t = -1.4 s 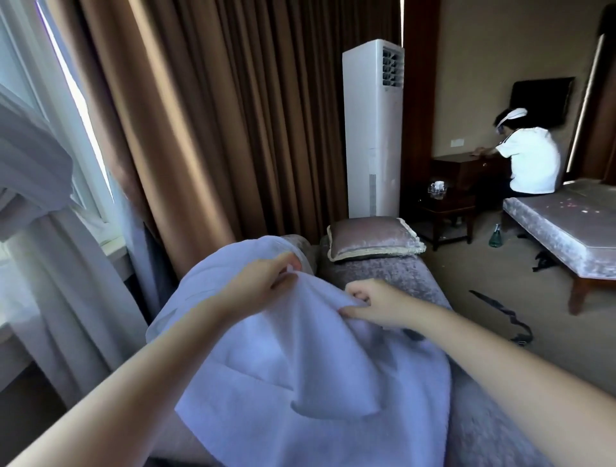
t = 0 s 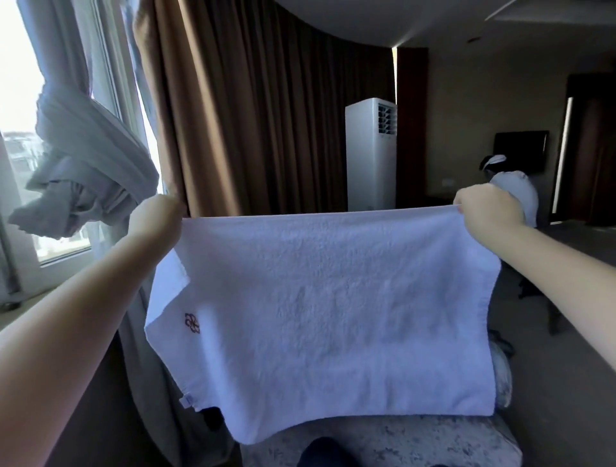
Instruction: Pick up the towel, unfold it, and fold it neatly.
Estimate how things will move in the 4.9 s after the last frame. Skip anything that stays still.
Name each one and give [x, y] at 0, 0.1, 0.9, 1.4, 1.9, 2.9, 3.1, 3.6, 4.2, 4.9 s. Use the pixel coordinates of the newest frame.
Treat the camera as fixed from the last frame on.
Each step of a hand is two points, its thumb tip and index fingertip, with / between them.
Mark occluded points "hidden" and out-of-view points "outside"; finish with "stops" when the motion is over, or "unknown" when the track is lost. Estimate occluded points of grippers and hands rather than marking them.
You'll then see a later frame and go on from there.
white towel with red flower logo: [327, 318] [326, 320] [354, 323] [348, 339] [327, 367] [321, 350] [321, 350] [316, 350] [322, 356] [334, 350]
left hand: [159, 223]/[173, 221] [158, 235]/[174, 231] [227, 234]/[218, 218] [266, 270]/[260, 251] [279, 289]/[279, 274] [347, 441]/[375, 399] [360, 423]/[376, 391] [355, 418]/[373, 392] [363, 427]/[373, 421] [380, 412]/[380, 412]
right hand: [482, 214]/[471, 217] [484, 213]/[475, 215] [478, 225]/[472, 222] [444, 268]/[442, 270] [439, 293]/[435, 287] outside/[442, 464] outside outside/[432, 463] outside/[417, 460] [529, 436]/[506, 409]

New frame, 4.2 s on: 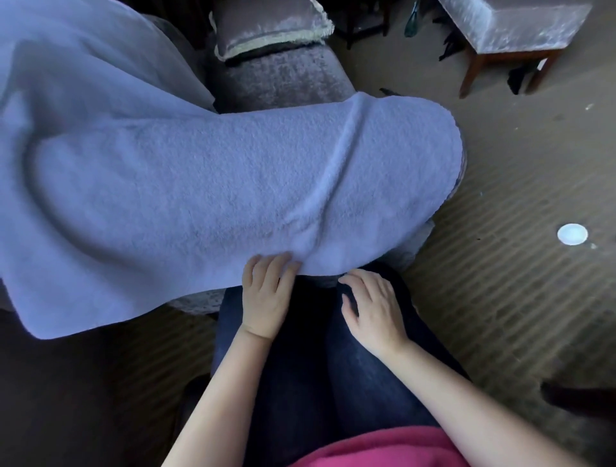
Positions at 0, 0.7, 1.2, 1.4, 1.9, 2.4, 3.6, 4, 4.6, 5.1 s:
white towel with red flower logo: [202, 197] [207, 196] [193, 137] [204, 125] [231, 146] [207, 128] [160, 139] [181, 128] [171, 137] [127, 137]
left hand: [281, 265]/[292, 258] [296, 269]/[296, 267] [248, 163]/[229, 192] [237, 54]/[214, 88] [262, 96]/[242, 101] [293, 186]/[295, 176] [238, 125]/[246, 117] outside outside outside
right hand: [347, 294]/[344, 279] [470, 232]/[453, 210] [504, 141]/[493, 155] [464, 99]/[495, 128] [439, 105]/[473, 114] [433, 157]/[425, 150] [378, 93]/[374, 86] [145, 174]/[115, 171] [100, 173]/[117, 171] [50, 47]/[78, 53]

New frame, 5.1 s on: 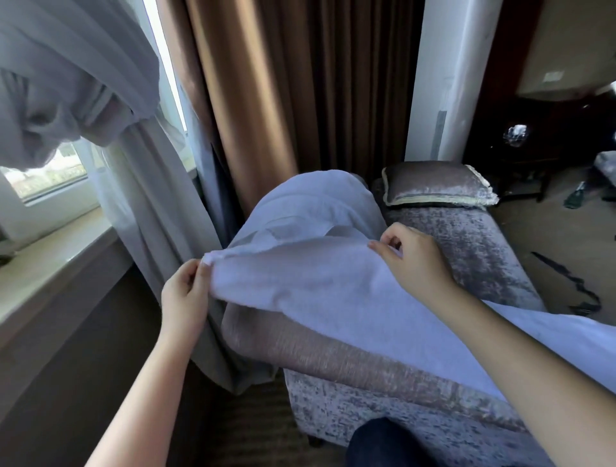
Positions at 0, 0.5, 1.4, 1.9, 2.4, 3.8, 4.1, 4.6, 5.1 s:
white towel with red flower logo: [395, 308] [386, 312] [399, 309] [415, 325] [415, 327] [394, 328] [424, 309] [436, 306] [447, 335]
left hand: [209, 264]/[217, 280] [239, 273]/[238, 289] [245, 239]/[240, 259] [224, 290]/[223, 302] [211, 293]/[217, 304] [460, 290]/[445, 293] [487, 247]/[479, 251] [503, 237]/[486, 239] [514, 322]/[496, 317]
right hand: [371, 244]/[384, 249] [338, 239]/[322, 251] [355, 273]/[354, 266] [337, 341]/[342, 327] [342, 353]/[345, 353] [580, 271]/[560, 269] [555, 279]/[537, 252] outside outside

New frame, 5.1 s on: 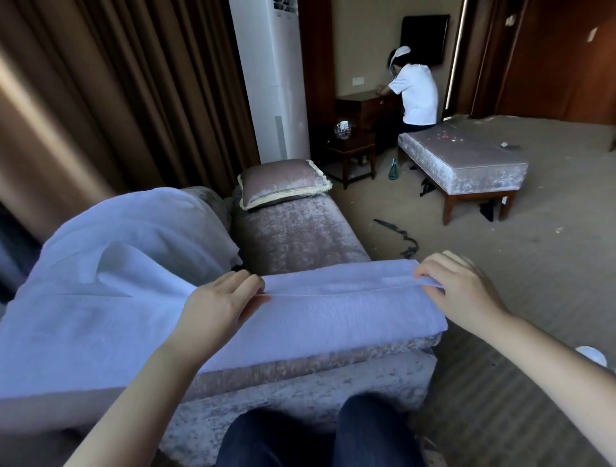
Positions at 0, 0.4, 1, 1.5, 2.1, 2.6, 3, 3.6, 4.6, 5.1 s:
white towel with red flower logo: [212, 323] [212, 327] [227, 321] [223, 325] [224, 321] [201, 333] [185, 332] [187, 327] [217, 329] [224, 330]
left hand: [264, 290]/[253, 291] [251, 349]/[264, 347] [337, 289]/[321, 284] [335, 292]/[330, 279] outside outside outside [35, 278]/[49, 266] outside [88, 325]/[89, 307]
right hand: [435, 278]/[422, 279] [446, 315]/[433, 312] [366, 276]/[368, 255] [380, 277]/[382, 262] [146, 309]/[150, 305] [114, 353]/[117, 358] [98, 340]/[116, 332] [144, 307]/[140, 277] [149, 304]/[163, 289] [126, 348]/[146, 315]

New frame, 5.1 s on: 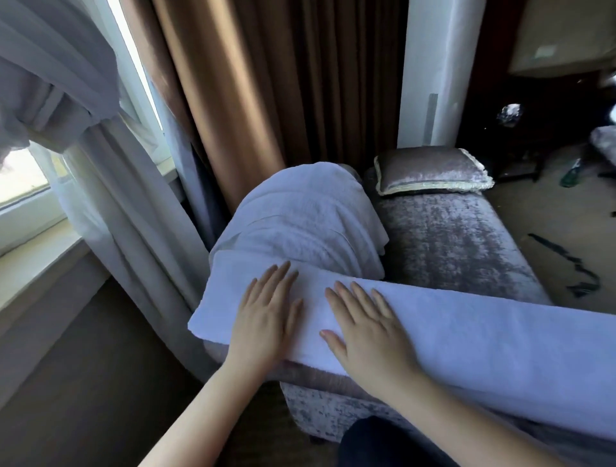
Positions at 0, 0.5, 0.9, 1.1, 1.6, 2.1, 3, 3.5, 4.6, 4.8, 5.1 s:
white towel with red flower logo: [404, 337] [404, 337] [404, 337] [404, 337] [441, 343] [461, 350] [445, 348] [430, 341] [395, 337] stops
left hand: [297, 296]/[291, 275] [378, 321]/[367, 297] [533, 328]/[498, 307] [606, 347]/[559, 307] [609, 349]/[572, 316] outside/[600, 327] [535, 237]/[515, 246] [483, 241]/[481, 257] [452, 321]/[430, 297] [458, 319]/[438, 302] [293, 293]/[287, 281]
right hand: [324, 328]/[335, 297] [468, 331]/[473, 313] outside outside outside outside [552, 382]/[612, 346] [608, 389]/[595, 340] [489, 325]/[492, 307] [489, 323]/[491, 306] [404, 308]/[404, 295]

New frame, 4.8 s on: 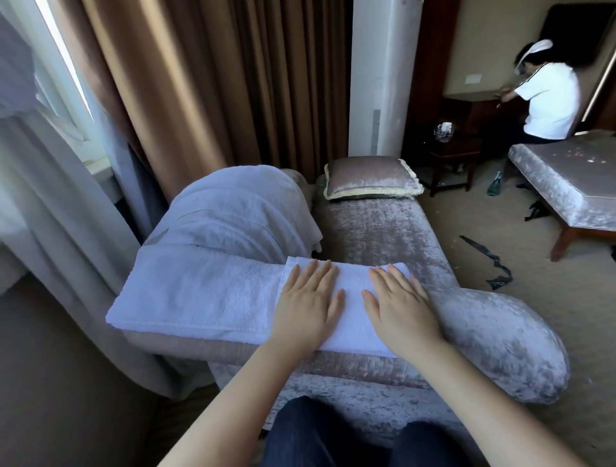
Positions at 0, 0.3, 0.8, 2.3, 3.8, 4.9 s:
white towel with red flower logo: [274, 300] [274, 300] [282, 303] [358, 306] [353, 301] [343, 300]
left hand: [340, 289]/[334, 280] [203, 274]/[201, 265] [129, 288]/[123, 299] [333, 283]/[315, 263] [377, 316]/[382, 318] [356, 302]/[339, 277]
right hand: [365, 291]/[377, 282] [296, 281]/[305, 275] [288, 280]/[298, 276] [440, 287]/[406, 285] [417, 257]/[409, 253] [375, 279]/[377, 269]

